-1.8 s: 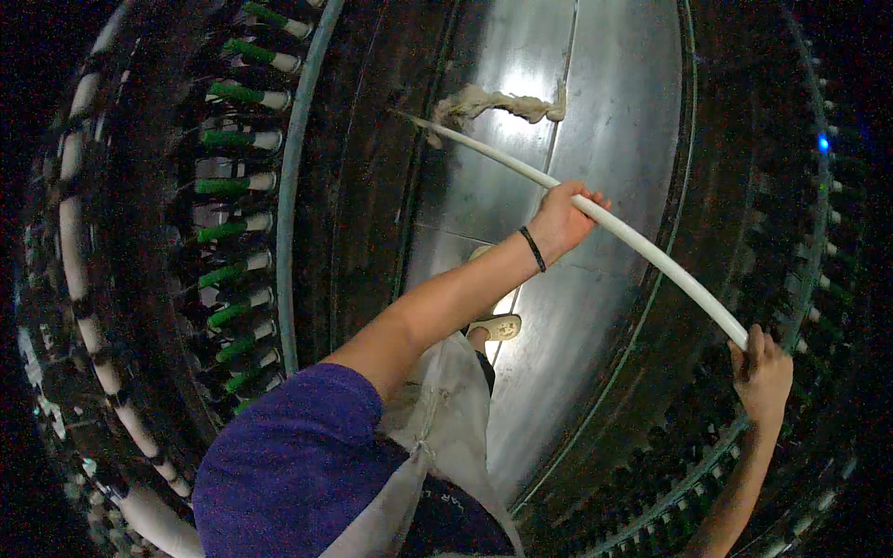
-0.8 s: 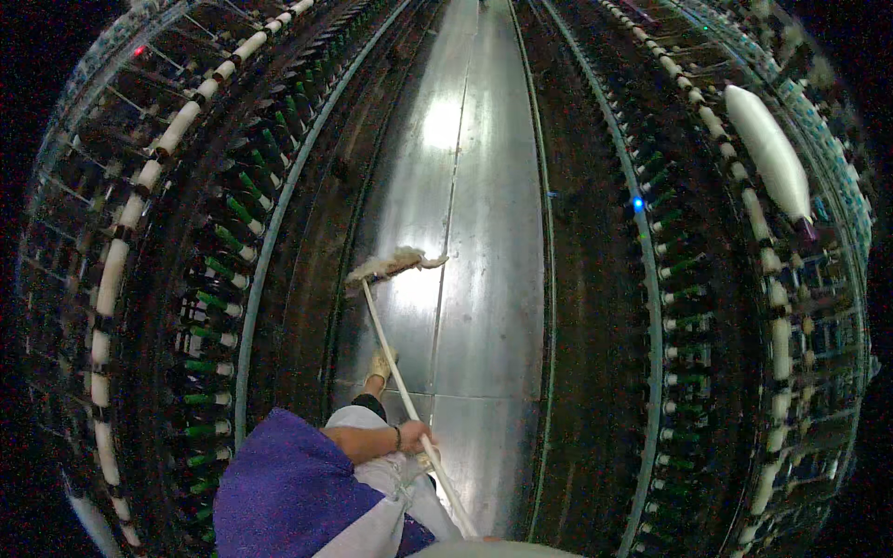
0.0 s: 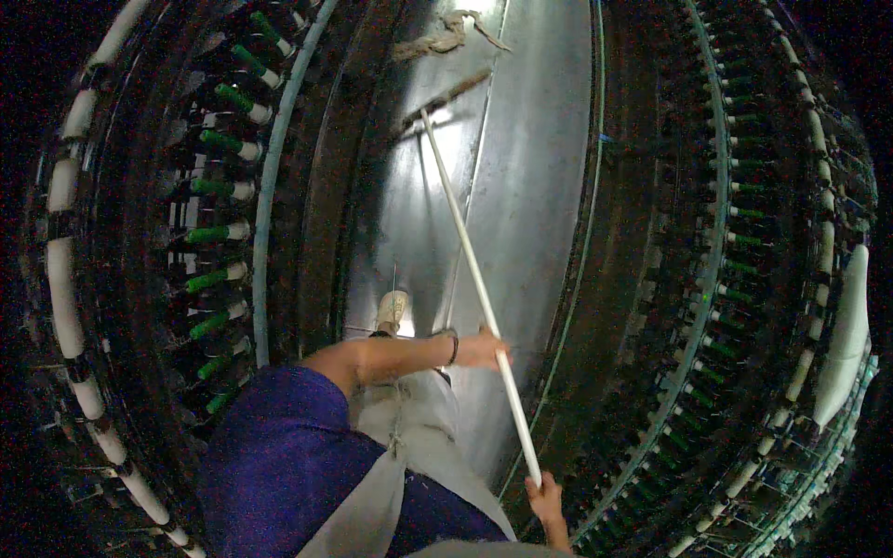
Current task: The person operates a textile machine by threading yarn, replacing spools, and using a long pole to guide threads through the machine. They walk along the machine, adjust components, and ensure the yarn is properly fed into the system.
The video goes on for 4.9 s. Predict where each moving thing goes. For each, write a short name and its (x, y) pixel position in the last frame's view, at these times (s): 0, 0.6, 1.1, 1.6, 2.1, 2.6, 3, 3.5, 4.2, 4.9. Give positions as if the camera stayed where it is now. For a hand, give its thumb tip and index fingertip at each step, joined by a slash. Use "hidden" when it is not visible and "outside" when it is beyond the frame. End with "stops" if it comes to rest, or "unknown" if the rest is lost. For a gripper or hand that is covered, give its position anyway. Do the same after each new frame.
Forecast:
long white-handled floor sweeper: (477, 279) (495, 171) (500, 12) (500, 16) (510, 14) (502, 21) (497, 20) (506, 20) (507, 18) outside
full white roving bobbin on purple core: (843, 339) (843, 339) (843, 339) (832, 337) (776, 455) (802, 447) stops
clump of waste fibre: (444, 38) (481, 19) outside outside outside outside outside outside outside outside
left hand: (500, 349)/(500, 343) (502, 188)/(501, 191) (498, 51)/(495, 57) (498, 56)/(496, 58) (511, 41)/(511, 45) (517, 55)/(515, 61) (509, 57)/(508, 63) (513, 56)/(512, 61) (507, 59)/(507, 61) outside
right hand: (526, 479)/(533, 481) (516, 292)/(515, 311) (672, 179)/(682, 174) (800, 421)/(827, 423) (741, 512)/(763, 511) (829, 368)/(829, 364) (826, 326)/(823, 331) (834, 340)/(839, 355) (808, 323)/(815, 342) unknown

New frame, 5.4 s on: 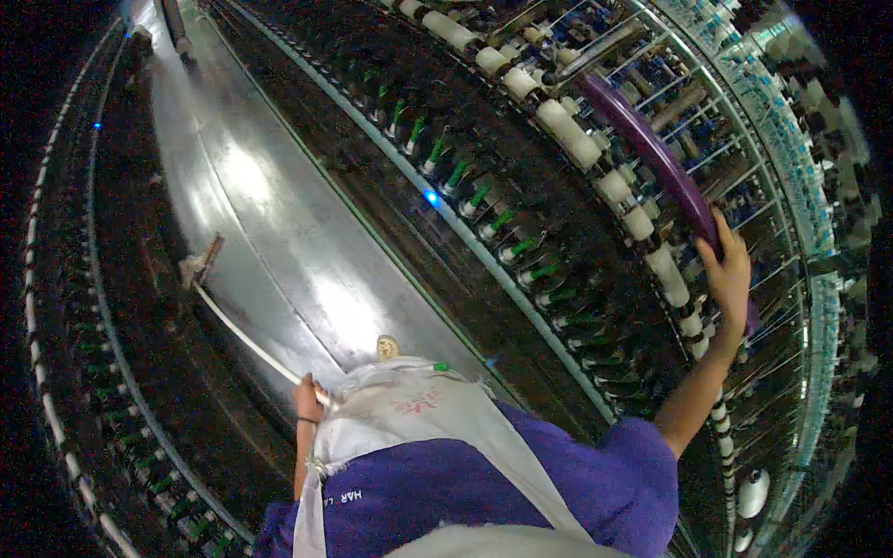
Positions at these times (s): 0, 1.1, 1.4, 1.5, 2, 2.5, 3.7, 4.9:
long white-handled floor sweeper: (261, 352) (276, 268) (274, 271) (267, 277) (300, 303) (259, 279) (253, 189) (165, 84)
empty purple bobbin tube: (679, 184) (657, 181) hidden hidden hidden hidden hidden hidden
clump of waste fibre: (190, 268) (185, 246) (179, 255) (177, 258) (182, 258) (174, 261) (152, 220) (119, 149)
left hand: (309, 373)/(312, 381) (331, 269)/(329, 272) (339, 278)/(341, 275) (338, 276)/(345, 276) (379, 316)/(389, 318) (279, 271)/(282, 277) (262, 164)/(269, 169) (160, 82)/(164, 79)
right hand: (704, 244)/(717, 212) (590, 57)/(586, 49) (573, 84)/(570, 84) (588, 77)/(580, 73) (397, 325)/(402, 323) (334, 320)/(335, 321) (403, 153)/(410, 142) outside

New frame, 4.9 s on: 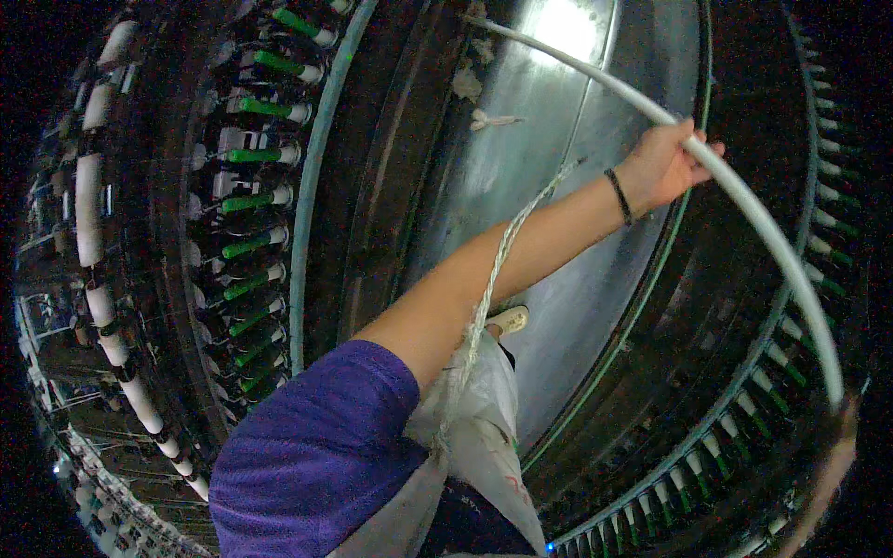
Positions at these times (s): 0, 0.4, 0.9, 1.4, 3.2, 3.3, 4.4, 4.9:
long white-handled floor sweeper: (684, 135) (628, 337) (509, 298) (554, 140) hidden hidden hidden hidden
clump of waste fibre: (470, 73) (465, 128) (483, 107) outside hidden hidden hidden hidden
left hand: (684, 116)/(693, 128) (651, 368)/(650, 377) (514, 307)/(518, 310) (558, 133)/(557, 127) unknown
right hand: (833, 417)/(848, 393) (681, 536)/(669, 544) (515, 479)/(516, 475) (529, 321)/(534, 322) outside outside unknown

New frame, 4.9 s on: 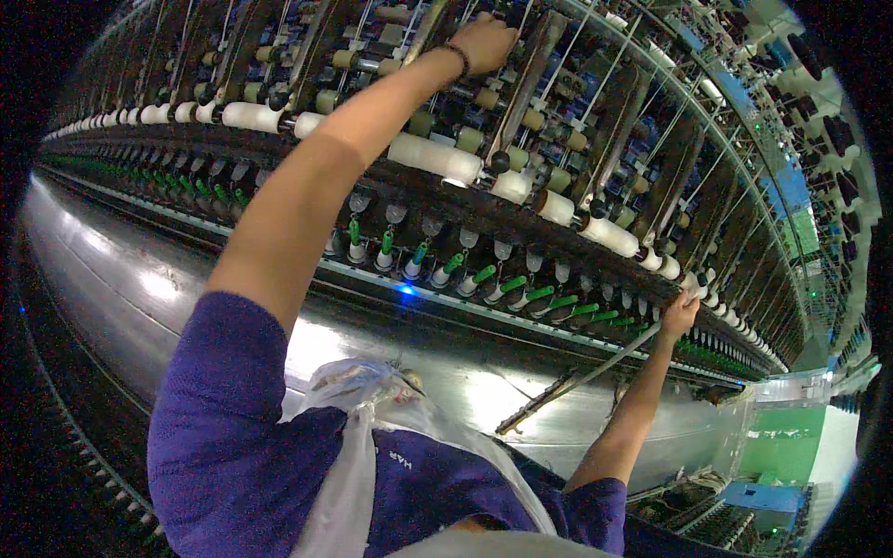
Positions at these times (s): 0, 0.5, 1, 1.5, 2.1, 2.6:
long white-handled floor sweeper: (621, 354) (643, 365) (677, 321) (663, 332) (645, 346) (648, 346)
left hand: (504, 41)/(517, 33) (437, 101)/(434, 78) (469, 123)/(456, 102) (472, 114)/(461, 75) (444, 115)/(456, 78) (462, 98)/(455, 60)
right hand: (689, 290)/(696, 292) (704, 307)/(703, 315) (691, 294)/(702, 290) (701, 296)/(713, 305) (690, 308)/(698, 310) (673, 322)/(683, 319)

